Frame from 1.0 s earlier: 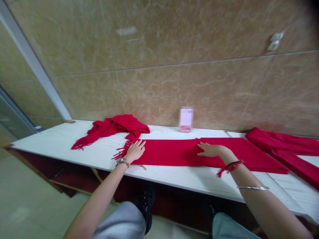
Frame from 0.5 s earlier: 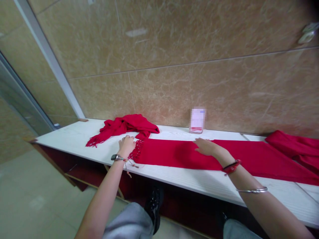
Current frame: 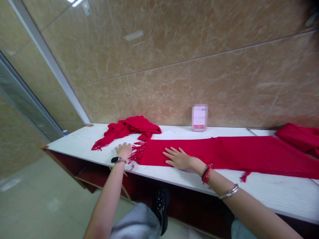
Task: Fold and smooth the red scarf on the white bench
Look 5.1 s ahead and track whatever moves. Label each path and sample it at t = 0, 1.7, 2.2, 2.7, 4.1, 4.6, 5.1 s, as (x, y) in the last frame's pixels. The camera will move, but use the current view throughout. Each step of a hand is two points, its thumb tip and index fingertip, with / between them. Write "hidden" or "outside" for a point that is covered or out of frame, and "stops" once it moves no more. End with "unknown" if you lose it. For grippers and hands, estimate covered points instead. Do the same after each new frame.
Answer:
left hand: (131, 147)/(133, 146) (131, 149)/(131, 149) (131, 152)/(130, 153) (131, 155)/(132, 155) (126, 148)/(126, 146) (127, 149)/(126, 147) (131, 147)/(131, 146)

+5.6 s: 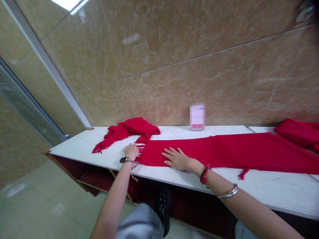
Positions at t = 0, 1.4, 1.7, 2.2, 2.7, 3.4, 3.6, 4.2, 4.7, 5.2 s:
left hand: (136, 149)/(137, 145) (137, 146)/(135, 145) (134, 144)/(132, 142) (134, 148)/(131, 146) (144, 148)/(142, 143) (144, 148)/(140, 144) (136, 146)/(130, 145) (138, 147)/(134, 145) (148, 147)/(148, 141) (169, 145)/(167, 139)

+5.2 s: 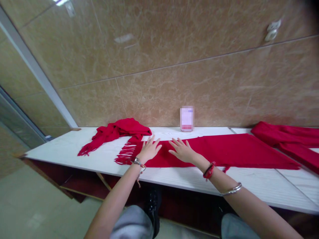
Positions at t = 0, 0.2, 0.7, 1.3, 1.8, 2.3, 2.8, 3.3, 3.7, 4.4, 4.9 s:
red fringed scarf: (197, 150) (199, 150) (194, 151) (194, 151) (194, 149) (192, 149) stops
left hand: (159, 147)/(158, 140) (170, 152)/(168, 145) (167, 152)/(167, 145) (176, 159)/(177, 150) (173, 161)/(180, 161) (181, 162)/(185, 156) (184, 156)/(186, 156) (180, 156)/(184, 155) (182, 155)/(184, 156) (180, 155)/(183, 155) (176, 157)/(176, 156)
right hand: (169, 152)/(168, 143) (179, 157)/(177, 149) (210, 152)/(203, 145) (190, 165)/(183, 155) (206, 163)/(187, 155) (200, 157)/(195, 156) (198, 158)/(195, 154) (198, 157)/(200, 158) (195, 159)/(195, 157) (189, 157)/(189, 158) (189, 155)/(190, 157)

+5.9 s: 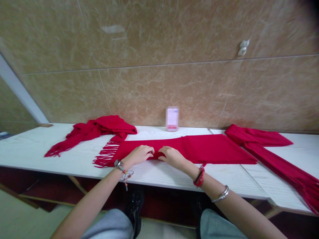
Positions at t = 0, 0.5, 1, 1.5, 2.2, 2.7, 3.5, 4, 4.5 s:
left hand: (153, 155)/(154, 155) (148, 155)/(149, 154) (141, 154)/(142, 152) (138, 151)/(139, 154) (128, 149)/(131, 151) (118, 150)/(122, 150) (102, 163)/(106, 168) (138, 150)/(137, 147) (153, 159)/(156, 149)
right hand: (159, 157)/(159, 155) (158, 154)/(157, 154) (154, 152)/(154, 153) (143, 157)/(142, 151) (141, 153)/(141, 152) (136, 152)/(137, 153) (139, 166)/(139, 167) (157, 167)/(155, 168) (157, 168)/(155, 168)

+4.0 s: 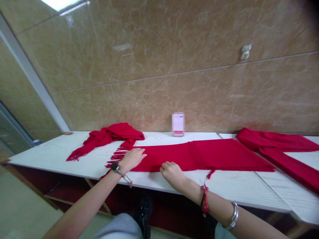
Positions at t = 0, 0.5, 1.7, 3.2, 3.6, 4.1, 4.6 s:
left hand: (145, 155)/(145, 152) (160, 164)/(163, 154) (166, 164)/(174, 162) (164, 150)/(168, 145) (178, 154)/(184, 151) (181, 157)/(190, 157) (178, 153)/(184, 150)
right hand: (164, 172)/(162, 172) (164, 173)/(162, 173) (165, 174)/(162, 174) (184, 178)/(175, 168) (183, 178)/(175, 167) (182, 178)/(176, 168) (184, 177)/(177, 169)

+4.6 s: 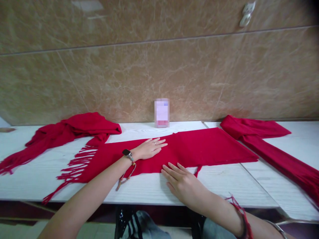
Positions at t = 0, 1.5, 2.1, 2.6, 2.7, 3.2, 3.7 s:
red fringed scarf: (165, 153) (166, 153) (164, 153) (165, 148) (176, 143) (203, 145) (205, 144)
left hand: (161, 150)/(168, 145) (140, 142)/(139, 143) (140, 140)/(141, 139) (153, 117)/(154, 116) (172, 106)/(172, 105) (214, 127)/(213, 126) (214, 125)/(214, 125)
right hand: (167, 182)/(159, 172) (139, 173)/(139, 174) (138, 174)/(138, 174) (160, 151)/(153, 147) (193, 136)/(180, 129) (250, 150)/(233, 141) (250, 153)/(239, 150)

